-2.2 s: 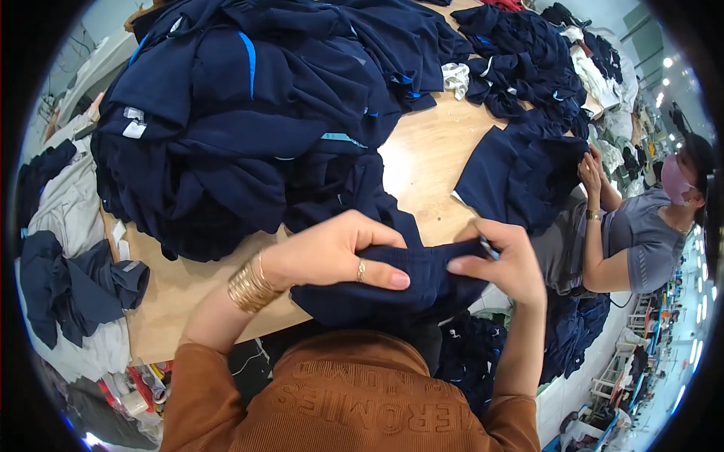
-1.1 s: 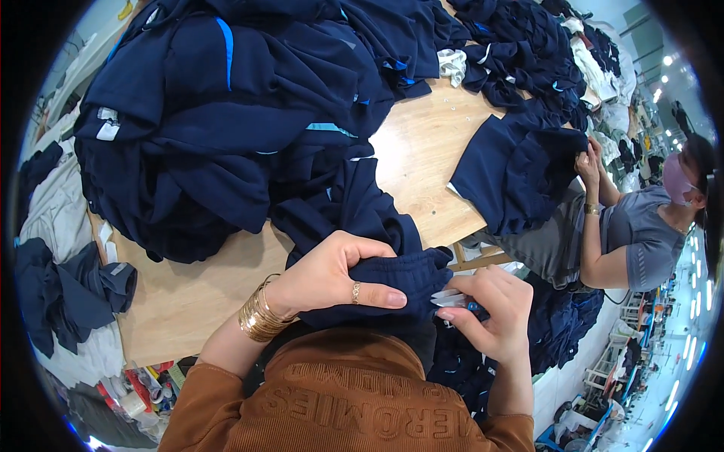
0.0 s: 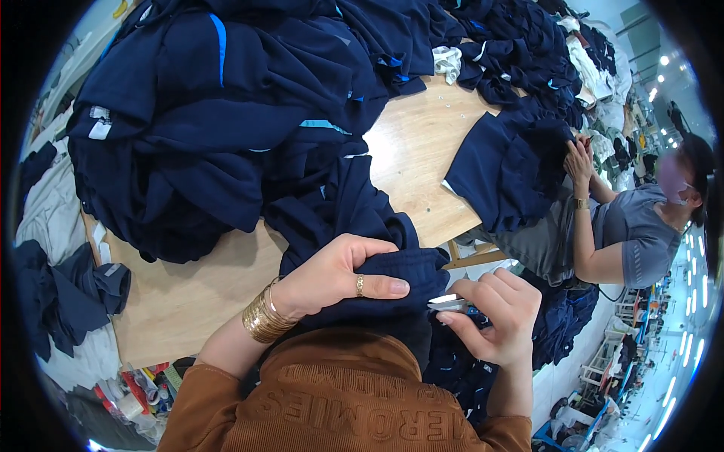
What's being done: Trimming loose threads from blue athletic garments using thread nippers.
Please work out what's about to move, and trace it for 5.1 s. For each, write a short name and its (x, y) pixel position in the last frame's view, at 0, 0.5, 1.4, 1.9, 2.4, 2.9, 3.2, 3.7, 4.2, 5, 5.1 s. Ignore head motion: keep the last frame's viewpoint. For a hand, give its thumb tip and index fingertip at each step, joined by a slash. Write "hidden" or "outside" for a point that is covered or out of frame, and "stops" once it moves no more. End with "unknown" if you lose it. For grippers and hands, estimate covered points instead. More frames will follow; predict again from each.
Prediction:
navy blue athletic shorts: (356, 226) (357, 225) (358, 227) (365, 237) stops
blue-handled thread nippers: (455, 304) (449, 303) (458, 295) (476, 303) (454, 302) stops
left hand: (406, 292)/(418, 273) (407, 287)/(419, 269) (404, 284)/(402, 272) (408, 299)/(411, 281) (411, 290)/(409, 288) (413, 290)/(409, 289) (416, 290)/(413, 289) stops
right hand: (439, 311)/(459, 294) (435, 312)/(457, 294) (429, 299)/(434, 262) (442, 304)/(447, 295) (437, 305)/(451, 277) (435, 306)/(451, 278) (436, 303)/(454, 273) (433, 312)/(454, 301) (432, 311)/(452, 301) (437, 308)/(458, 298) (436, 306)/(457, 297)

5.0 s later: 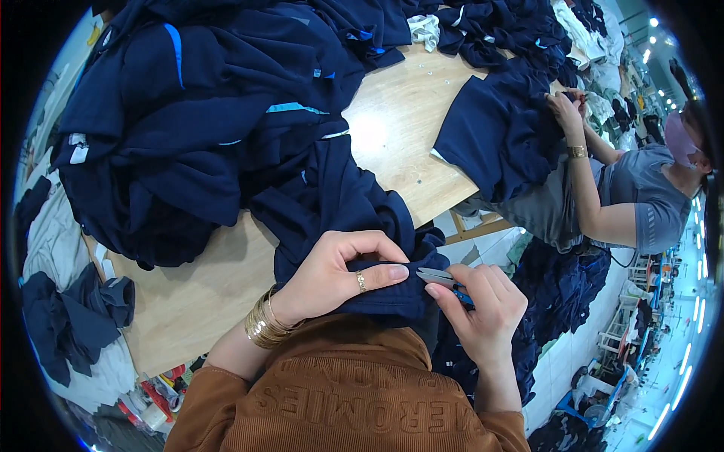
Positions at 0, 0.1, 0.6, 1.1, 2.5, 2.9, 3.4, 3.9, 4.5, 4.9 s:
navy blue athletic shorts: (348, 220) (347, 220) (350, 219) (351, 215) (457, 243) (453, 277) (454, 279) (499, 272) (482, 259) (450, 294)
blue-handled thread nippers: (449, 284) (447, 282) (450, 283) (469, 271) (696, 197) (704, 222) (582, 216) (634, 271) (632, 280) (609, 273)
left hand: (403, 274)/(405, 269) (403, 274)/(405, 269) (406, 270)/(406, 266) (408, 271)/(408, 265) (167, 129)/(168, 108) (106, 114)/(96, 124) (494, 236)/(474, 181) (328, 169)/(286, 154) (363, 152)/(339, 153) (496, 261)/(477, 222)
right hand: (431, 286)/(453, 274) (429, 284)/(451, 273) (430, 286)/(451, 272) (433, 277)/(456, 255) (676, 183)/(676, 183) (688, 212)/(684, 215) (548, 232)/(552, 211) (611, 267)/(614, 267) (614, 275)/(614, 273) (580, 294)/(571, 221)

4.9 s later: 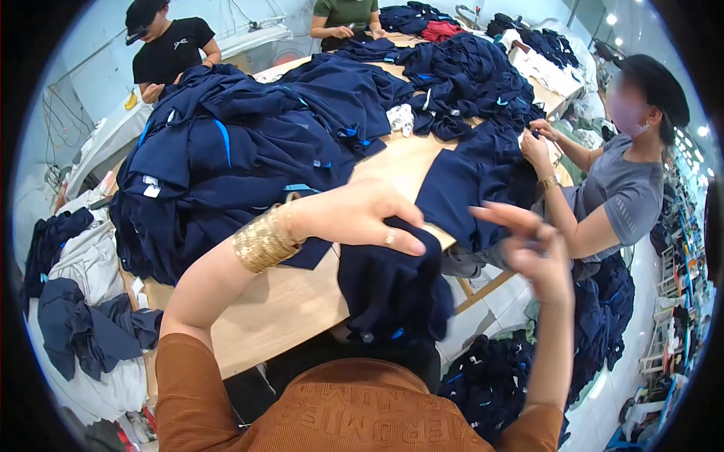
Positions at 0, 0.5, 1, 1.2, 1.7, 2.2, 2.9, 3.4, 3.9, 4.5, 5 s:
navy blue athletic shorts: (394, 282) (384, 290) (399, 314) (406, 305) (420, 287) (421, 289) (423, 294) (424, 271) (385, 241) (380, 246) (411, 162)
blue-handled thread nippers: (536, 243) (617, 238) (492, 274) (466, 295) (463, 293) (462, 293) (480, 291) (539, 230) (584, 217) (608, 218) (639, 169)
left hand: (416, 250)/(408, 233) (342, 234)/(346, 223) (400, 300)/(410, 300) (414, 286)/(423, 286) (434, 277)/(437, 273) (434, 279)/(437, 277) (437, 282)/(438, 282) (361, 260)/(377, 253) (266, 178)/(265, 182) (265, 178)/(261, 183) (280, 89)/(298, 69)
right hand: (506, 265)/(488, 218) (592, 232)/(590, 232) (467, 278)/(480, 265) (445, 299)/(465, 283) (451, 296)/(464, 289) (449, 296)/(463, 286) (457, 293)/(473, 279) (504, 243)/(515, 240) (561, 217)/(569, 217) (583, 220)/(594, 212) (591, 151)/(593, 152)

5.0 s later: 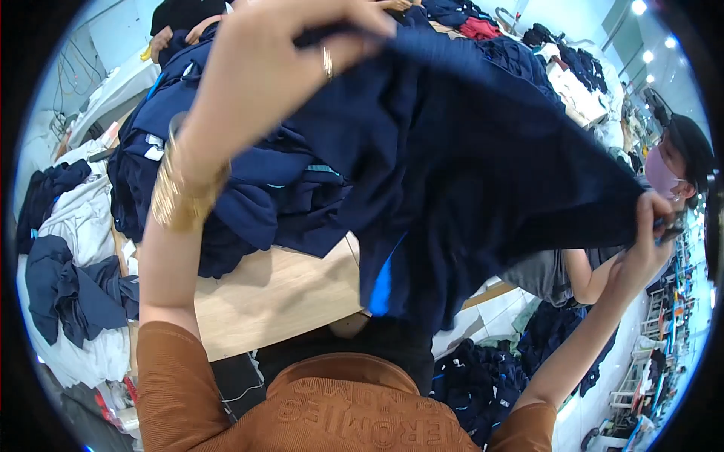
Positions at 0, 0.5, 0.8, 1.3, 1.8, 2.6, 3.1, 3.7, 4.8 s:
navy blue athletic shorts: (458, 169) (388, 232) (383, 227) (389, 228) (402, 230) (391, 227) (400, 225) (406, 235) (407, 245)
blue-handled thread nippers: (665, 229) (455, 309) (461, 295) (458, 280) (477, 283) (465, 292) (487, 269) (499, 258) (505, 256)
left hand: (339, 59)/(369, 41) (314, 272)/(328, 262) (344, 292)/(352, 285) (405, 298)/(409, 296) (409, 270)/(429, 279) (379, 255)/(411, 266) (388, 236)/(389, 228) (369, 217)/(364, 225) (343, 269)/(348, 263)
right hand: (627, 200)/(629, 201) (450, 308)/(446, 294) (452, 290)/(452, 277) (453, 283)/(458, 263) (465, 274)/(471, 271) (452, 282)/(459, 276) (471, 261)/(475, 258) (481, 253)/(484, 251) (486, 256)/(489, 255)

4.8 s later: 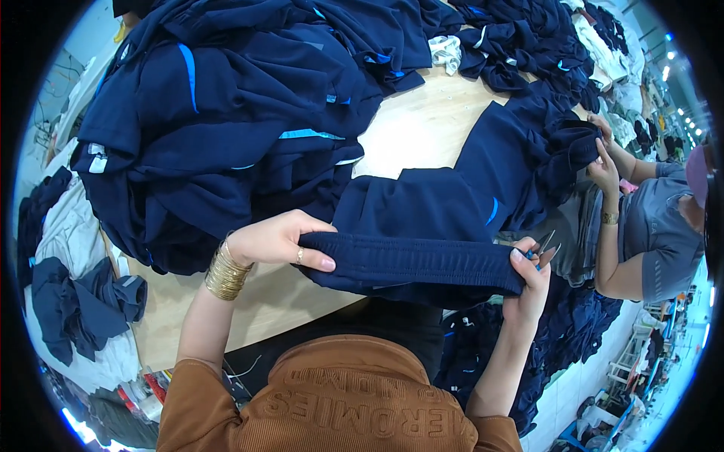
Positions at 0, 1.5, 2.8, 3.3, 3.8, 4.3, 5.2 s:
blue-handled thread nippers: (539, 253) (506, 261) (460, 268) (446, 312) (444, 311) (472, 294) (456, 291)
left hand: (335, 269)/(343, 256) (366, 267)/(376, 248) (406, 274)/(410, 270) stops
right hand: (516, 252)/(519, 249) (476, 258)/(480, 237) (444, 267)/(452, 251) (432, 302)/(422, 326) (430, 302)/(422, 326) (434, 285)/(443, 276) (438, 296)/(456, 279)

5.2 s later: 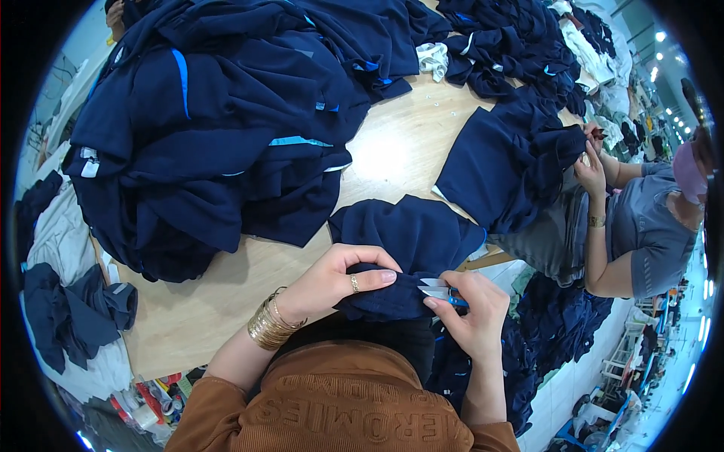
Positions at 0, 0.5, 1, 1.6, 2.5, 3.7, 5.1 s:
blue-handled thread nippers: (446, 294) (439, 292) (437, 292) (436, 292) (433, 295) (448, 301) (432, 318)
left hand: (394, 277)/(399, 277) (398, 281)/(401, 282) (400, 280)/(403, 283) (404, 284)/(398, 286) (405, 279)/(398, 282) (397, 258)/(394, 270) (396, 252)/(393, 267)
right hand: (428, 299)/(445, 282) (423, 298)/(444, 283) (422, 297)/(443, 284) (424, 297)/(442, 286) (420, 299)/(440, 289) (425, 305)/(446, 291) (410, 296)/(413, 284)

